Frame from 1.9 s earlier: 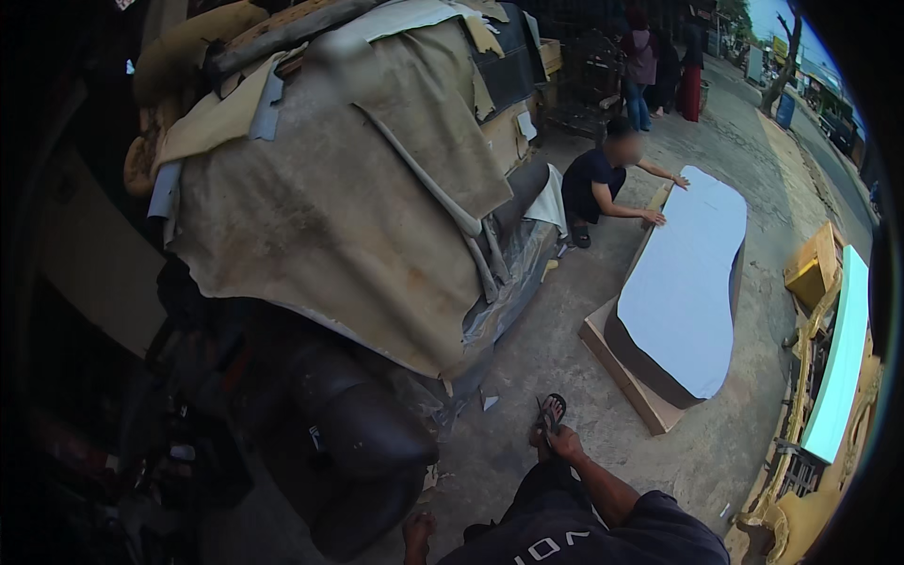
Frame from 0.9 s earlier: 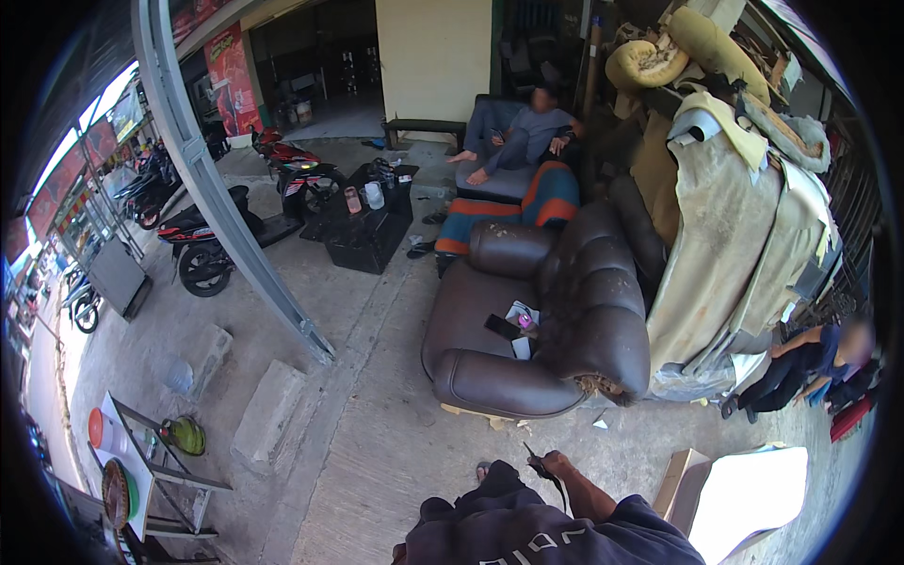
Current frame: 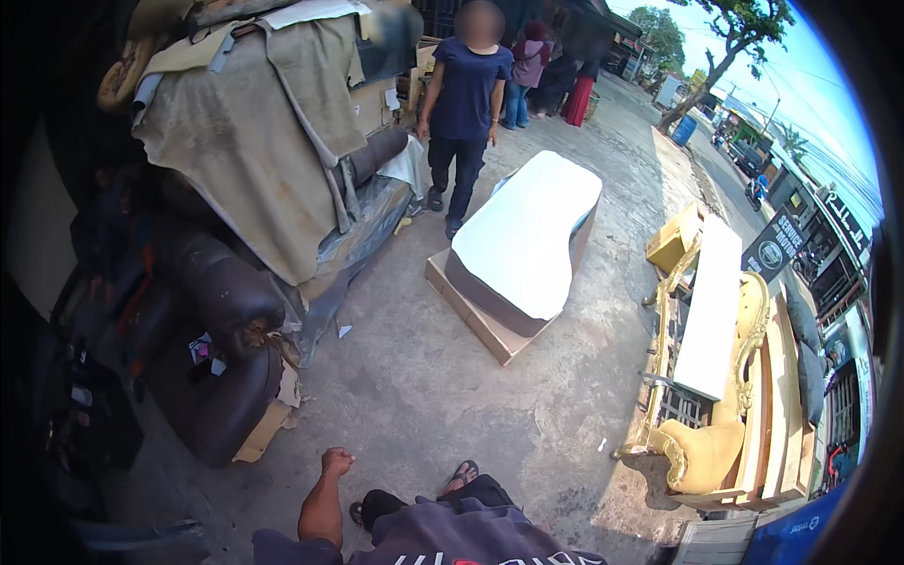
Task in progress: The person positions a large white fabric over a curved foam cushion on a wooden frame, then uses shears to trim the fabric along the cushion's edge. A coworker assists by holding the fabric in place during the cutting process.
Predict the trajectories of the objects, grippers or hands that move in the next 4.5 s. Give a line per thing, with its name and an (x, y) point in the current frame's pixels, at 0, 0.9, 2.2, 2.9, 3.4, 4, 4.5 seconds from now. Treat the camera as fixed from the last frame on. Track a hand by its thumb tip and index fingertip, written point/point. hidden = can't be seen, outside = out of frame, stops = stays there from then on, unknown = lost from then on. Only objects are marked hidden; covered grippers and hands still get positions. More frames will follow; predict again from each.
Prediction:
black shears: hidden hidden (675, 151) (644, 124) (618, 102) (589, 80) (552, 66)
left hand: (355, 458)/(350, 459) (652, 242)/(653, 252) (661, 149)/(664, 151) (633, 126)/(634, 127) (606, 103)/(605, 103) (583, 83)/(578, 82) (548, 68)/(542, 68)
right hand: (511, 524)/(519, 532) (599, 462)/(601, 462) (672, 167)/(673, 165) (646, 137)/(645, 134) (620, 113)/(618, 112) (592, 93)/(585, 91) (556, 79)/(550, 78)

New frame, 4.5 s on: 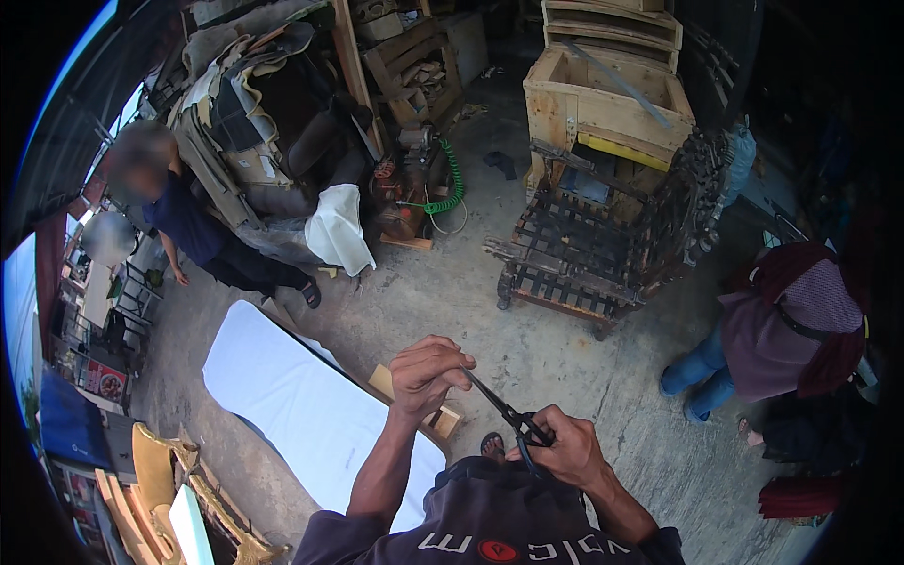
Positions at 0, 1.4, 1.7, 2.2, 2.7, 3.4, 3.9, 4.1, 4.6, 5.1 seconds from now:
black shears: (513, 417) (494, 186) (519, 51) (480, 34) (449, 23) stops
left hand: (476, 387)/(472, 359) (387, 175)/(389, 178) (442, 165)/(444, 171) (458, 74)/(465, 84) (454, 26)/(447, 34) (485, 27)/(487, 29) (475, 22)/(465, 27) (476, 25)/(467, 30) stops
right hand: (508, 456)/(537, 430) (492, 201)/(504, 214) (522, 66)/(529, 65) (481, 47)/(489, 47) (504, 32)/(507, 32) (520, 23)/(520, 24) (538, 31)/(539, 34) (536, 28)/(537, 30) (496, 16)/(496, 18) (447, 21)/(447, 22)

